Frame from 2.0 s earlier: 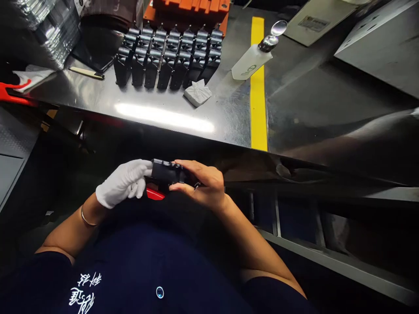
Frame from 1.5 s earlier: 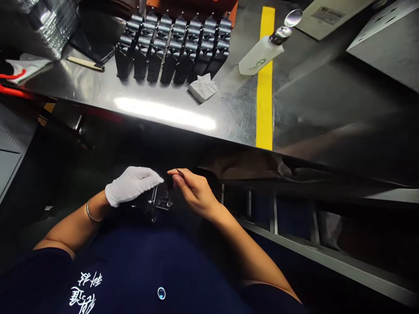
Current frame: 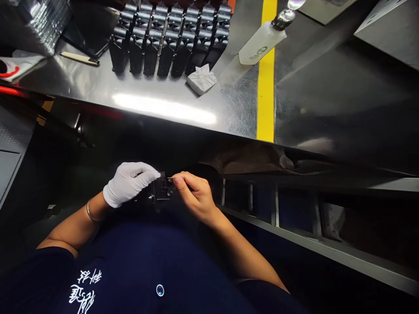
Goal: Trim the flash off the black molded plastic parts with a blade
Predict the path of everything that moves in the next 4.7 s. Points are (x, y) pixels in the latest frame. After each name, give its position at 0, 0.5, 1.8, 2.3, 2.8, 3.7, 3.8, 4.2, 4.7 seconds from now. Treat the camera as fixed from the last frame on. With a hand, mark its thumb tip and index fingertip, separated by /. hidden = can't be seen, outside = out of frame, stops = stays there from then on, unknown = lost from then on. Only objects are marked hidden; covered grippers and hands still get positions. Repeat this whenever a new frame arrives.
metal trimming blade: (170, 179) (168, 182) (172, 191) (177, 197) (177, 189) (177, 186) (176, 190) (178, 173) (178, 173)
black molded plastic part: (158, 189) (158, 189) (162, 193) (164, 195) (161, 190) (161, 186) (161, 188) (152, 182) (153, 183)
left hand: (159, 172)/(158, 178) (162, 172)/(159, 179) (165, 173)/(161, 182) (170, 179)/(165, 187) (165, 169)/(160, 177) (166, 164)/(160, 173) (167, 162)/(159, 172) (159, 153)/(155, 170) (160, 154)/(155, 172)
right hand: (175, 179)/(170, 188) (172, 181)/(169, 193) (177, 188)/(179, 202) (169, 211)/(186, 206) (172, 201)/(180, 197) (173, 194)/(186, 197) (176, 198)/(187, 203) (181, 173)/(176, 177) (179, 173)/(174, 177)

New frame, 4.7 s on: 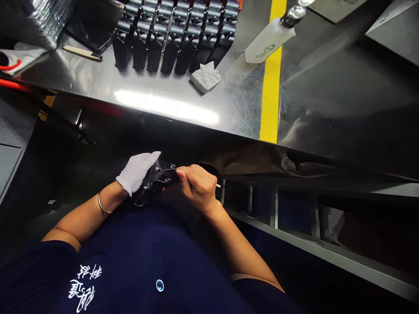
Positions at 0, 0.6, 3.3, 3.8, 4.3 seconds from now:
red air blow gun: (8, 83) (8, 83) hidden (108, 138) (45, 115)
metal trimming blade: (178, 171) (171, 172) hidden (184, 177) (112, 86)
black molded plastic part: (153, 181) (151, 180) (246, 18) stops
right hand: (179, 171)/(175, 175) (175, 176)/(173, 186) (188, 78)/(184, 92) (174, 160)/(172, 162) (138, 126)/(134, 129)

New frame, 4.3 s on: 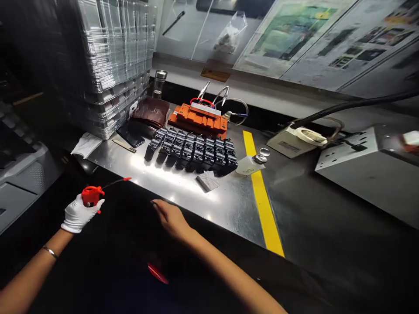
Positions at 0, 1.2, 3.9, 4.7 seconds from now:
red air blow gun: (93, 194) (146, 227) outside outside
metal trimming blade: (154, 203) (157, 174) stops
folded white cloth: (208, 181) (194, 241) (121, 143) (121, 143)
black molded plastic part: (230, 156) (230, 156) (231, 162) (212, 178)
left hand: (102, 202)/(91, 201) (120, 219)/(127, 219) (251, 182)/(244, 175) (219, 194)/(208, 181)
right hand: (152, 207)/(148, 207) (190, 242)/(189, 238) outside outside

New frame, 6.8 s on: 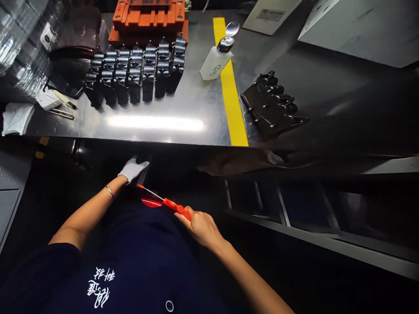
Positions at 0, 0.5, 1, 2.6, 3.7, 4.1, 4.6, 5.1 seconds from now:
red air blow gun: (174, 207) (186, 194) (206, 207) (202, 206) (181, 202) (167, 206) (178, 192) (200, 203)
black molded plastic part: (141, 172) (140, 176) (128, 190) (202, 85) stops
black molded plastic part: (176, 65) (176, 65) (176, 65) (127, 189) (130, 173) (135, 173) (133, 178) (119, 190)
left hand: (149, 161)/(140, 157) (147, 172)/(142, 164) (143, 179)/(141, 176) (134, 176)/(140, 172) (135, 165)/(130, 160) (141, 162)/(132, 158) (141, 174)/(138, 165) (130, 178)/(134, 172)
right hand: (175, 212)/(183, 218) (186, 199)/(191, 206) (220, 216)/(214, 224) (202, 215)/(200, 219) (178, 207)/(182, 215) (167, 211)/(175, 217) (180, 197)/(184, 204) (201, 206)/(200, 215)

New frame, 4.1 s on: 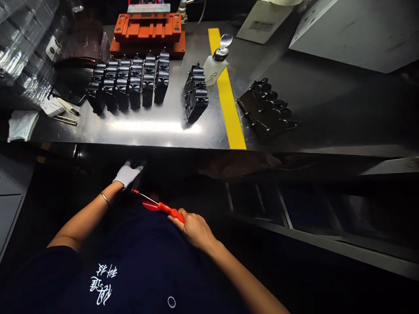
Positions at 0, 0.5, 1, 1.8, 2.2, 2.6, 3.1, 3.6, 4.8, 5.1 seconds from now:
red air blow gun: (168, 210) (179, 196) (201, 206) (192, 214) (198, 200) (187, 212) (171, 202) (177, 202) (178, 209) (183, 205)
black molded plastic part: (136, 177) (135, 182) (122, 195) (187, 94) stops
black molded plastic part: (162, 78) (162, 78) (162, 78) (165, 53) (157, 100) (121, 184) (130, 178) (124, 172) (121, 178) (138, 169)
left hand: (142, 166)/(133, 163) (142, 178)/(139, 169) (132, 182)/(135, 176) (178, 78)/(171, 70) (161, 117)/(154, 97) (129, 174)/(130, 175) (132, 173)/(131, 166) (131, 163)/(128, 159) (129, 165)/(133, 174) (128, 177)/(133, 169)
right hand: (169, 214)/(177, 221) (181, 201)/(185, 208) (203, 209)/(202, 219) (194, 223)/(190, 218) (199, 209)/(197, 210) (191, 215)/(191, 222) (173, 203)/(174, 210) (179, 205)/(177, 210) (182, 212)/(185, 221) unknown

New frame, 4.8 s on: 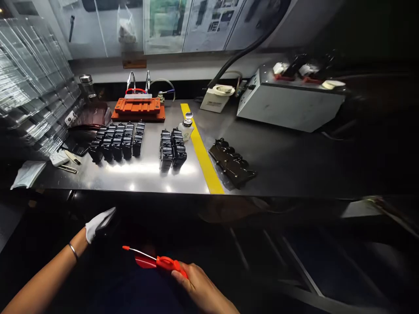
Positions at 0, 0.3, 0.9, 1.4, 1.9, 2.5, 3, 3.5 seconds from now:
red air blow gun: (167, 263) (171, 258) (177, 248) (183, 239) (156, 272) (171, 253) (161, 261) (167, 246)
black molded plastic part: (110, 223) (126, 214) (156, 144) stops
black molded plastic part: (138, 140) (138, 140) (140, 146) (128, 188) (106, 232) (120, 226) (120, 224) (125, 224)
left hand: (119, 209)/(122, 219) (116, 223)/(121, 214) (158, 133)/(153, 131) (130, 196)/(128, 183) (116, 212)/(116, 225) (121, 223)/(126, 219) (127, 207)/(123, 205) (131, 212)/(125, 206)

